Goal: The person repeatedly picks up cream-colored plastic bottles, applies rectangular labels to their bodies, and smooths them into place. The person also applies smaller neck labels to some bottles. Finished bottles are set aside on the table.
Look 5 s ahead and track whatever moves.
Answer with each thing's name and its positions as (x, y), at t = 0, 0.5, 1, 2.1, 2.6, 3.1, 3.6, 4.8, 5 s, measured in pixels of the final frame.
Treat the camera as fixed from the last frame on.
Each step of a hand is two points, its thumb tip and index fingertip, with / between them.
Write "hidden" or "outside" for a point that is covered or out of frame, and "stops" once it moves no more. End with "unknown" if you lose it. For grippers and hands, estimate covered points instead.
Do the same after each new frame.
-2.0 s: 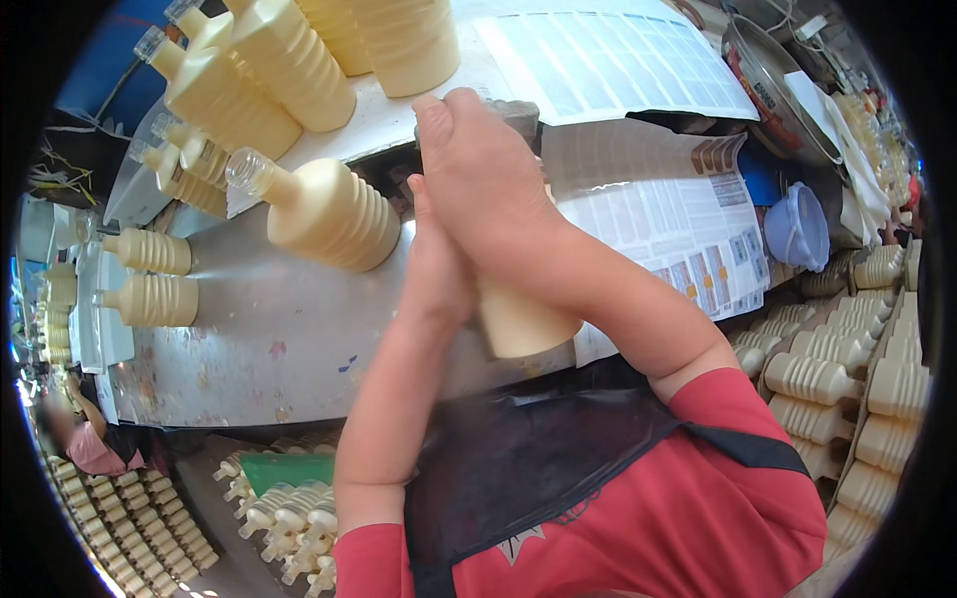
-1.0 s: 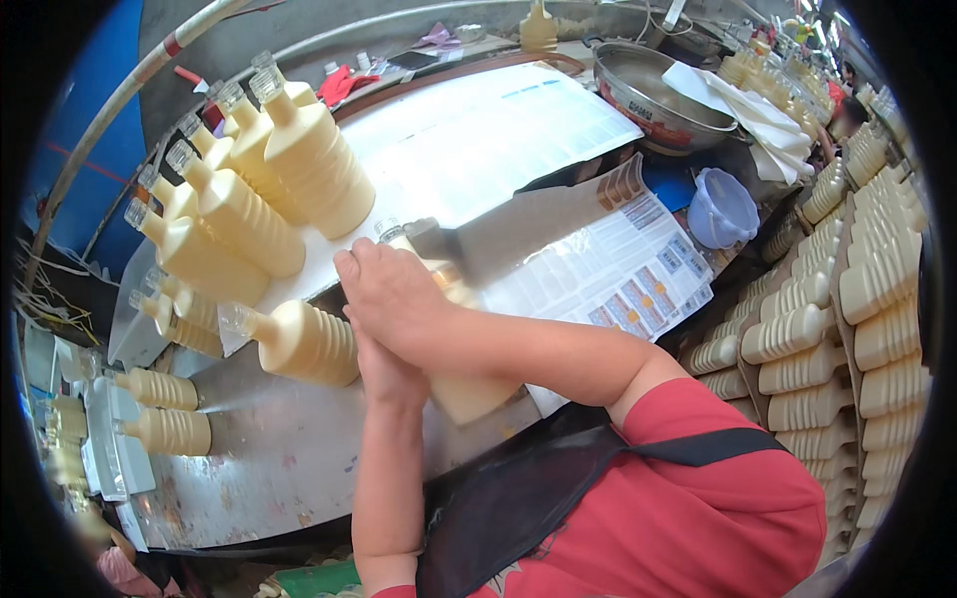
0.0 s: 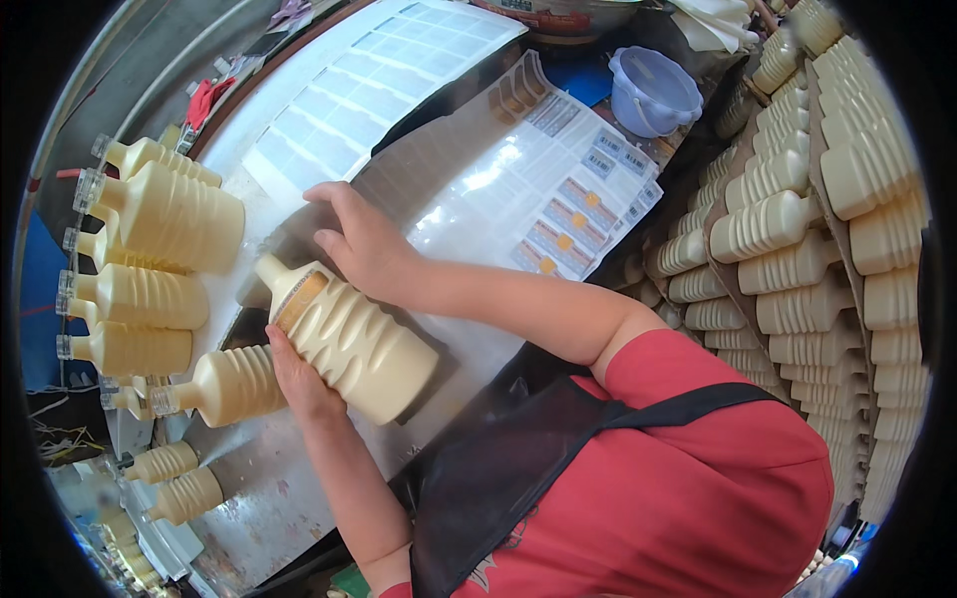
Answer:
flat brown scraper: (311, 227) (386, 207) (624, 234) (597, 344) (561, 351) (524, 358) (485, 364) stops
rectangular label with gold emblem: (541, 262) (541, 262) (541, 262) (539, 297) (372, 405) (387, 373) stops
left hand: (268, 326)/(296, 302) (278, 336)/(292, 308) (340, 364)/(292, 346) (404, 394)/(335, 378) (408, 399)/(331, 373) (366, 375)/(333, 362) (367, 383)/(331, 364) (375, 387)/(332, 364) (376, 386)/(333, 362)
right hand: (322, 232)/(312, 197) (386, 193)/(369, 172) (607, 188)/(603, 170) (558, 309)/(557, 302) (447, 374)/(423, 381) (450, 335)/(419, 351) (409, 346)/(409, 301) (408, 346)/(396, 314) (408, 346)/(397, 312)

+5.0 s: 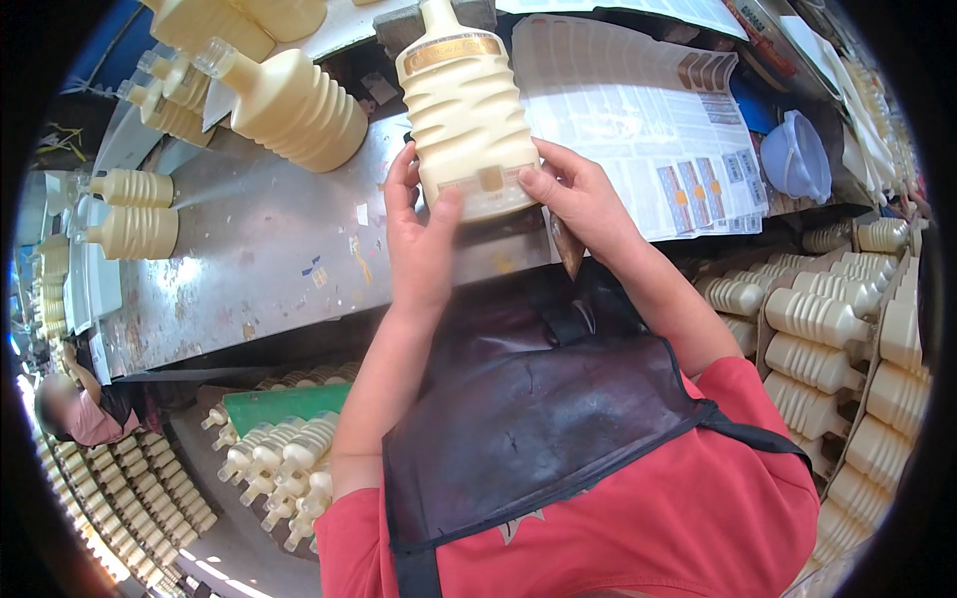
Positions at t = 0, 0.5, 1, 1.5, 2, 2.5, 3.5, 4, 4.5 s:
flat brown scraper: (567, 245) (582, 230) (579, 209) (592, 248) (581, 238) (565, 245) (535, 204) (471, 227) (456, 193)
rectangular label with gold emblem: (489, 179) (498, 174) (516, 170) (453, 179) (477, 180) (484, 179) (487, 179) (491, 174) hidden
left hand: (455, 189)/(415, 147) (487, 215)/(404, 155) (499, 211)/(431, 162) (451, 209)/(401, 168) (445, 206)/(407, 165) (452, 185)/(414, 157) (454, 173)/(410, 148) (436, 175)/(415, 148) (407, 181)/(421, 158)
right hand: (517, 172)/(512, 143) (552, 138)/(526, 143) (552, 140)/(528, 140) (551, 174)/(513, 139) (539, 161)/(518, 141) (514, 171)/(508, 148) (543, 184)/(548, 164) (514, 244)/(485, 234) (481, 245)/(449, 209)

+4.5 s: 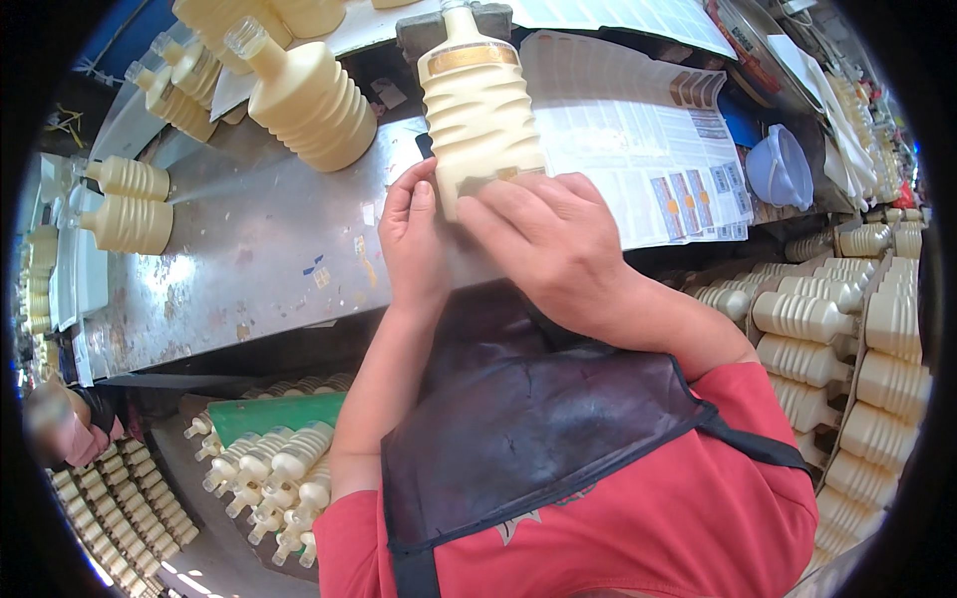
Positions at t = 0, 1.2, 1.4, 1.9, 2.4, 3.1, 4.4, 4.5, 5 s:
flat brown scraper: (478, 190) (541, 209) (552, 199) (535, 132) (528, 223) hidden (550, 166) (559, 152) (542, 105)
left hand: (420, 182)/(433, 161) (473, 180)/(421, 154) (460, 178)/(419, 152) (454, 179)/(420, 154) (440, 172)/(427, 148) (419, 178)/(434, 160) (440, 180)/(420, 157) (438, 180)/(425, 153) (423, 178)/(430, 156)
right hand: (499, 241)/(472, 205) (553, 196)/(559, 172) (561, 185)/(565, 167) (544, 127)/(543, 101) (550, 215)/(551, 201) (469, 267)/(457, 257) (559, 167)/(568, 133) (563, 155)/(575, 123) (469, 256)/(450, 226)

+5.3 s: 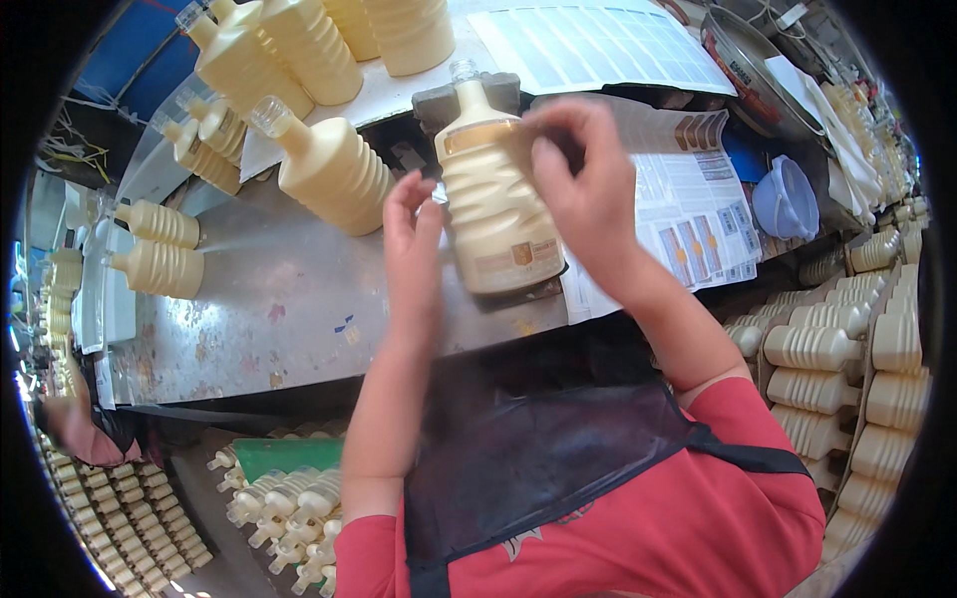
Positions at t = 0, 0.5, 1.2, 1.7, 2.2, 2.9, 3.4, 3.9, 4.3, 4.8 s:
cream ribbed bottle: (498, 202) (503, 196) (469, 192) (454, 292) (185, 251) (182, 182) stops
cream ribbed bottle: (162, 224) (162, 224) (162, 224) (162, 224) (162, 224) (162, 224) (167, 228) (172, 224) (179, 250) (521, 201)
flat brown scraper: (535, 147) (545, 140) (533, 156) (522, 172) (606, 178) (630, 199) (615, 200) (625, 209) (615, 205) (606, 261)
rectangular label with gold emblem: (520, 254) (524, 255) (516, 308) (502, 384) hidden hidden hidden hidden hidden hidden
left hand: (429, 196)/(423, 174) (443, 134)/(460, 120) (410, 128)/(418, 115) (399, 252)/(373, 201) (160, 211)/(155, 217) (154, 151)/(149, 159) (126, 199)/(112, 199) (126, 197)/(115, 196) (113, 218)/(103, 178) (485, 84)/(477, 43)
right hand: (532, 158)/(522, 138) (554, 125)/(552, 108) (443, 281)/(417, 261) (532, 148)/(516, 117) (609, 158)/(599, 140) (632, 185)/(624, 172) (617, 185)/(610, 172) (626, 192)/(620, 178) (616, 175)/(601, 168) (542, 211)/(531, 180)

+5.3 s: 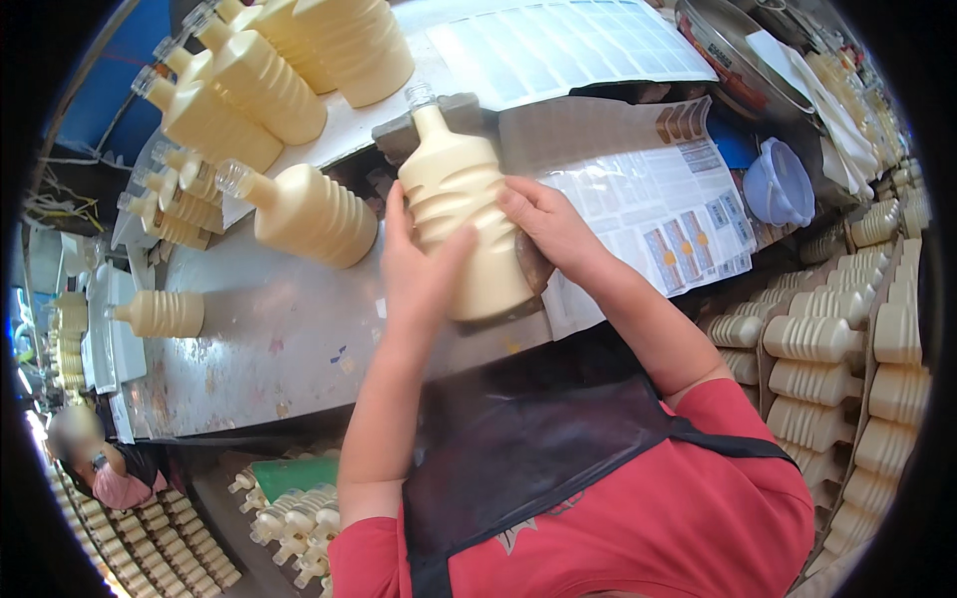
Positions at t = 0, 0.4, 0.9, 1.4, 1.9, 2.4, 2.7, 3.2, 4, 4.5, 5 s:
flat brown scraper: (534, 262) (641, 272) (671, 334) (676, 264) (663, 206) (620, 331) (629, 333) (620, 314) (588, 254) (547, 203) (542, 198)
narrow gold strip label: hidden hidden hidden hidden (661, 123) (599, 215) (604, 237) (600, 276) (484, 190) (454, 161) (448, 161)
left hand: (468, 227)/(400, 184) (459, 243)/(397, 199) (448, 240)/(397, 201) unknown
right hand: (498, 189)/(483, 189) (631, 215)/(631, 224) (674, 292)/(671, 274) (671, 208)/(671, 211) (670, 157)/(664, 143) (619, 273)/(613, 248) (618, 290)/(616, 262) (612, 319)/(610, 300) (563, 197)/(532, 191) (515, 150)/(497, 150) (509, 145)/(495, 145)

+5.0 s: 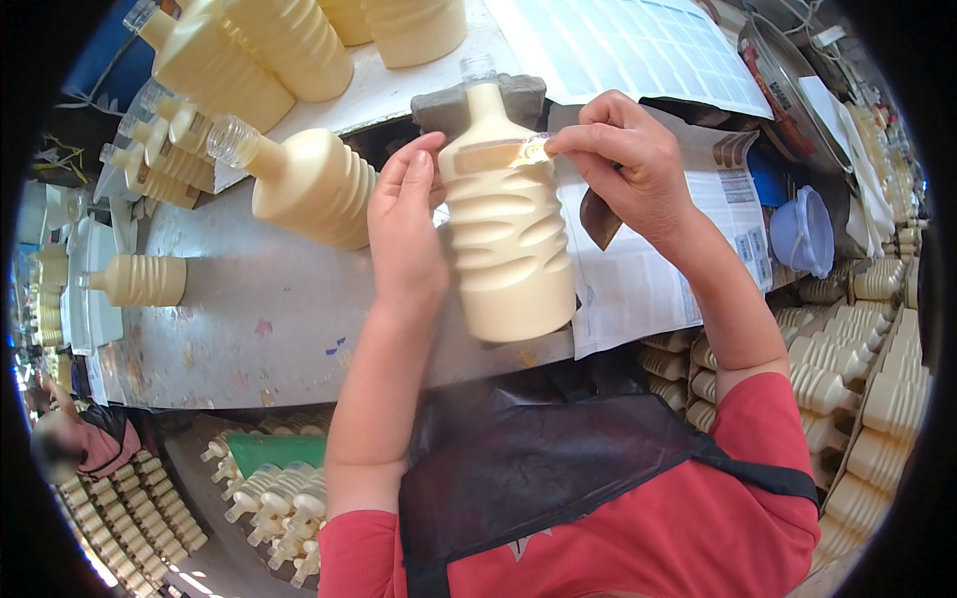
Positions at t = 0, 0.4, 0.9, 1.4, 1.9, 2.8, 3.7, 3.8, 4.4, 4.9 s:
flat brown scraper: (600, 218) (605, 219) (707, 185) (596, 205) (582, 209) (578, 234) (573, 239) (574, 238) (588, 235) (563, 242)
narrow gold strip label: (498, 154) (500, 155) (620, 115) (462, 145) (500, 152) (503, 158) (518, 156) (518, 155) (536, 158) hidden
left hand: (419, 153)/(438, 140) (515, 329)/(464, 256) (526, 311)/(525, 263) (508, 286)/(426, 195) (474, 142)/(455, 136) (496, 146)/(461, 128) (505, 153)/(506, 131) (505, 154)/(507, 131) (509, 153)/(503, 140) (508, 155)/(502, 140)
right hand: (572, 149)/(558, 146) (576, 149)/(559, 144) (650, 95)/(637, 96) (548, 118)/(518, 115) (560, 152)/(542, 147) (528, 140)/(510, 134) (542, 153)/(542, 143) (540, 157)/(540, 146) (552, 147)/(555, 125) (527, 153)/(529, 149)

